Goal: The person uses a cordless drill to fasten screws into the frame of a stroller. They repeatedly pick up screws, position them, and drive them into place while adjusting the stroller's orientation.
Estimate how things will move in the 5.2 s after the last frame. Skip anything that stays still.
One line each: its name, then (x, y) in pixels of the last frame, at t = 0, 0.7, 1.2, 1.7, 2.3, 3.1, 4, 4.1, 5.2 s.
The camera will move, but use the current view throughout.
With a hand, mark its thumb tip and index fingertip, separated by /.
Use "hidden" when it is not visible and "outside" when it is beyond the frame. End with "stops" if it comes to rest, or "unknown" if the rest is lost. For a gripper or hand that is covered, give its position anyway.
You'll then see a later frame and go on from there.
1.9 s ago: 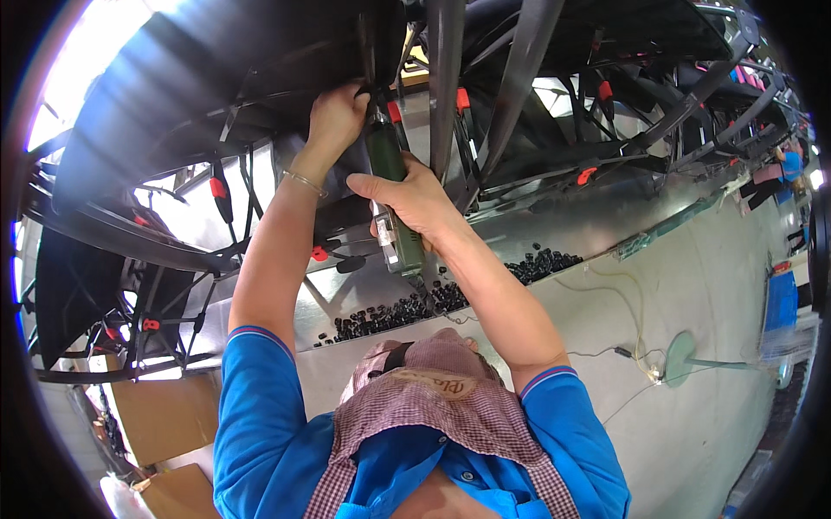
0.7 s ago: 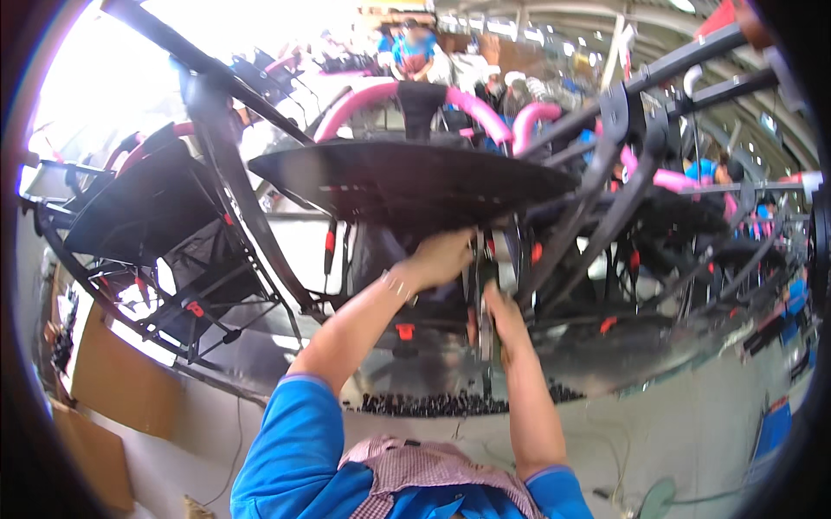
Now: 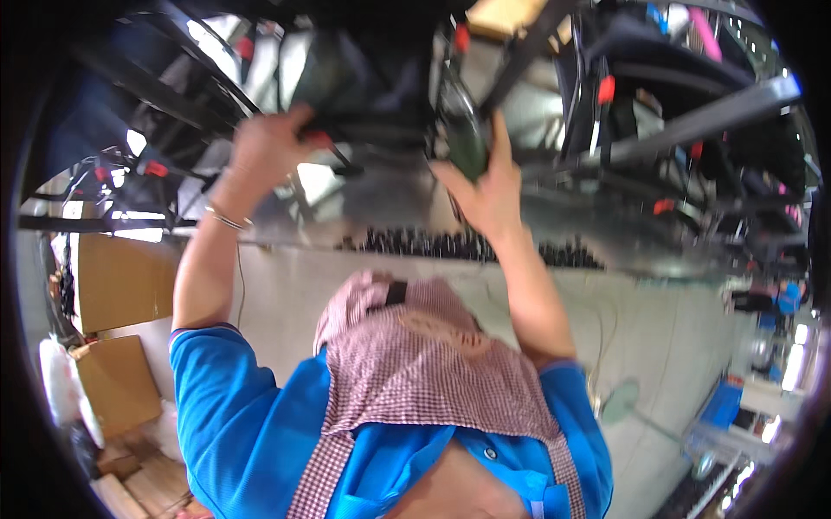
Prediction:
green electric screwdriver: (464, 136) (491, 280) (507, 294) (561, 297) (601, 294) (656, 208) (643, 159) (641, 157) (635, 153)
black stroller with pink handles: (344, 71) (355, 8) stops
black stroller with pink handles: (662, 117) (662, 117) (662, 117) (662, 117) (672, 136) (681, 137) (665, 126) stops
screw with black plastic cap: hidden hidden (486, 217) (556, 211) (621, 217) (670, 125) (619, 78) (618, 77) hidden
left hand: (327, 143)/(307, 119) (412, 226)/(414, 224) (482, 211)/(488, 213) (555, 189)/(552, 192) (611, 40)/(602, 42) (593, 64)/(590, 61) (585, 70)/(592, 57) (584, 70)/(591, 56) (590, 65)/(592, 57)
right hand: (434, 170)/(493, 113) (467, 304)/(490, 261) (487, 328)/(509, 274) (542, 336)/(562, 274) (580, 322)/(599, 271) (657, 234)/(636, 192) (643, 154)/(624, 147) (640, 155)/(622, 147) (634, 150)/(616, 143)

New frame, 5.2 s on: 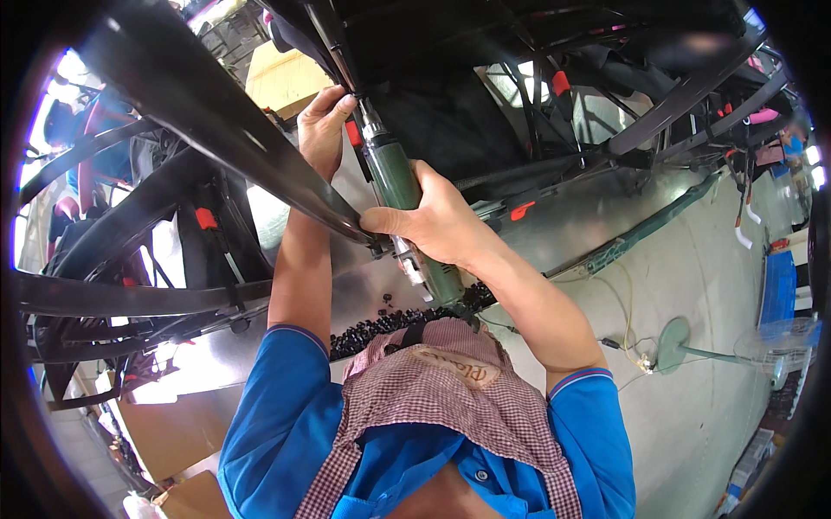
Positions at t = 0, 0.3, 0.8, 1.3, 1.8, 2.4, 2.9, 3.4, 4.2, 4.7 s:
green electric screwdriver: (401, 197) (397, 198) (492, 313) (491, 325) (480, 328) (546, 324) (598, 301) (623, 241) (602, 150) (601, 145)
black stroller with pink handles: (448, 104) (444, 125) (465, 167) (465, 167) (465, 167) (465, 167) (412, 87) (420, 78) (407, 73) (401, 68)
screw with black plastic cap: hidden hidden hidden (383, 301) (396, 283) (481, 259) (560, 200) (611, 133) hidden hidden
left hand: (351, 100)/(350, 89) (345, 97)/(348, 89) (380, 294)/(375, 291) (379, 305)/(375, 306) (382, 278)/(395, 278) (472, 243)/(476, 230) (546, 79)/(517, 37) (546, 73)/(539, 55) (522, 57)/(518, 40) (521, 56)/(515, 40)
right hand: (362, 222)/(390, 191) (360, 209)/(385, 180) (504, 371)/(472, 287) (501, 372)/(476, 304) (492, 381)/(465, 301) (570, 378)/(524, 317) (610, 365)/(573, 283) (625, 292)/(604, 227) (596, 141)/(583, 147) (591, 134)/(582, 138)

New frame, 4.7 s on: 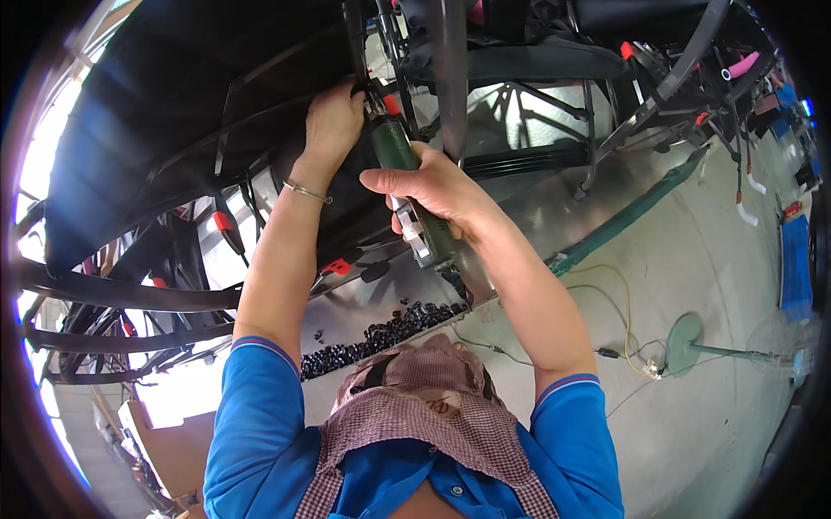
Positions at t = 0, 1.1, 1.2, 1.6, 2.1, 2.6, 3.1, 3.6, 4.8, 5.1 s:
green electric screwdriver: (404, 179) (401, 180) (401, 180) (396, 179) (479, 241) (412, 238) (212, 328) (290, 326) (329, 383) (331, 386)
black stroller with pink handles: (266, 143) (266, 138) (268, 142) (264, 140) (283, 150) (226, 243) (186, 332) (145, 344) stops
left hand: (361, 93)/(357, 77) (357, 91)/(356, 77) (356, 89)/(356, 79) (358, 89)/(359, 78) (320, 280)/(308, 230) (242, 322)/(236, 320) (174, 380)/(164, 369) (245, 360)/(241, 354) (291, 324)/(298, 328) (298, 326)/(303, 334)
right hand: (362, 179)/(389, 175) (360, 193)/(390, 179) (358, 191)/(389, 176) (344, 190)/(382, 171) (436, 264)/(471, 214) (381, 226)/(407, 201) (200, 335)/(215, 320) (281, 319)/(299, 324) (318, 414)/(331, 363) (320, 417)/(332, 368)

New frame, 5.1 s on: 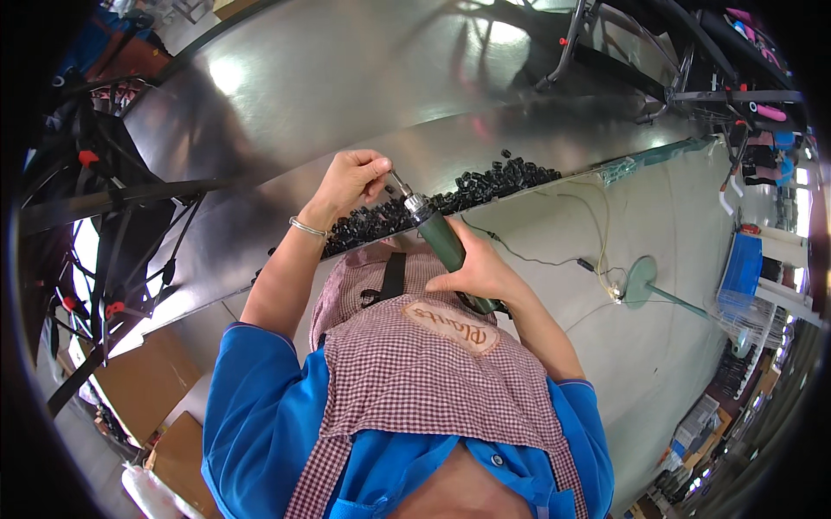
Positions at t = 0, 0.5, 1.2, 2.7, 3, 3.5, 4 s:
green electric screwdriver: (444, 244) (466, 238) (520, 206) (731, 167) (767, 194) (605, 187) (526, 206)
black stroller with pink handles: (662, 52) (662, 52) (662, 52) outside outside outside outside
screw with black plastic cap: (391, 170) (429, 163) (482, 130) hidden hidden (606, 84) (456, 106)
left hand: (389, 159)/(388, 172) (387, 187)/(393, 179) (483, 126)/(483, 128) outside outside unknown
right hand: (428, 290)/(438, 219) (447, 280)/(470, 220) (508, 243)/(520, 189) (746, 161)/(736, 141) (782, 214)/(770, 150) (597, 212)/(590, 171) (529, 231)/(504, 199)

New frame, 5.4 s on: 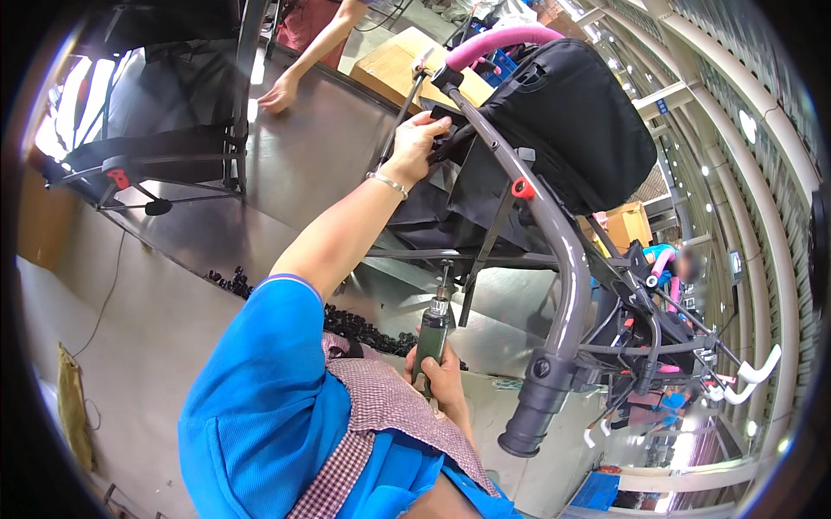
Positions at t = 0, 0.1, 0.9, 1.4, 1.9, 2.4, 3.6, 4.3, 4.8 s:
green electric screwdriver: (432, 343) (435, 346) (438, 353) (443, 320) (458, 244) (459, 231) (406, 290) (369, 328) (378, 331)
black stroller with pink handles: (519, 182) (517, 184) (523, 193) (522, 192) (527, 195) (526, 201) (505, 204) stops
screw with black plastic cap: (447, 262) (449, 266) (457, 270) (459, 219) (470, 149) (469, 140) hidden hidden hidden
screw with black plastic cap: hidden hidden hidden hidden hidden hidden hidden (334, 241) (351, 239)
left hand: (452, 124)/(451, 121) (449, 126)/(448, 120) (468, 138)/(462, 126) (462, 142)/(460, 134) (474, 144)/(472, 130) (463, 148)/(469, 127) (303, 269)/(308, 266) (330, 235)/(337, 237) (351, 233)/(353, 235)
right hand: (422, 358)/(420, 331) (424, 361)/(421, 333) (431, 368)/(425, 337) (455, 338)/(429, 298) (475, 254)/(443, 221) (475, 223)/(445, 208) (389, 303)/(397, 270) (346, 365)/(363, 303) (368, 359)/(363, 310)

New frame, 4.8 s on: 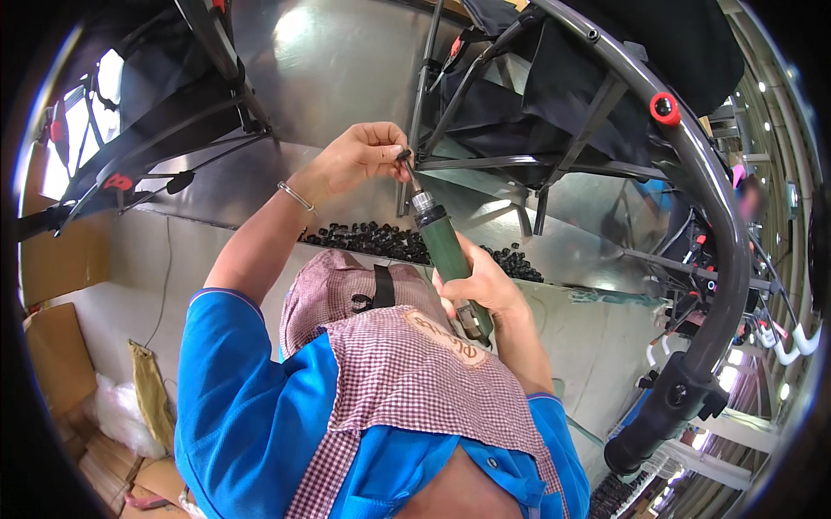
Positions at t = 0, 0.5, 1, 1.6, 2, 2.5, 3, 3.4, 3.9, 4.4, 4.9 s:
green electric screwdriver: (448, 259) (482, 254) (477, 254) (484, 255) (485, 258) (484, 260) (482, 252) (490, 234) (502, 190) (502, 157) (505, 148)
black stroller with pink handles: (578, 97) (578, 97) (578, 97) (578, 97) (580, 94) (585, 87) (585, 89) (593, 96) (589, 108) (589, 110) (585, 100)
screw with black plastic cap: (404, 154) (451, 139) (453, 146) (477, 138) (484, 149) (478, 147) (478, 137) (485, 116) (504, 74) (499, 60) (499, 59)
left hand: (402, 148)/(405, 150) (447, 134)/(452, 137) (453, 140)/(453, 140) (448, 36)/(463, 28) (497, 61)/(485, 45) (482, 46)/(481, 38) (486, 58)/(490, 46) (507, 63)/(516, 46) (507, 70)/(506, 53) (494, 70)/(502, 49) (493, 66)/(503, 49)
right hand: (439, 296)/(428, 234) (465, 296)/(467, 232) (462, 298)/(463, 235) (475, 286)/(468, 237) (476, 290)/(469, 244) (476, 289)/(466, 241) (475, 279)/(469, 237) (485, 265)/(475, 219) (496, 201)/(487, 174) (504, 151)/(494, 155) (500, 142)/(498, 152)

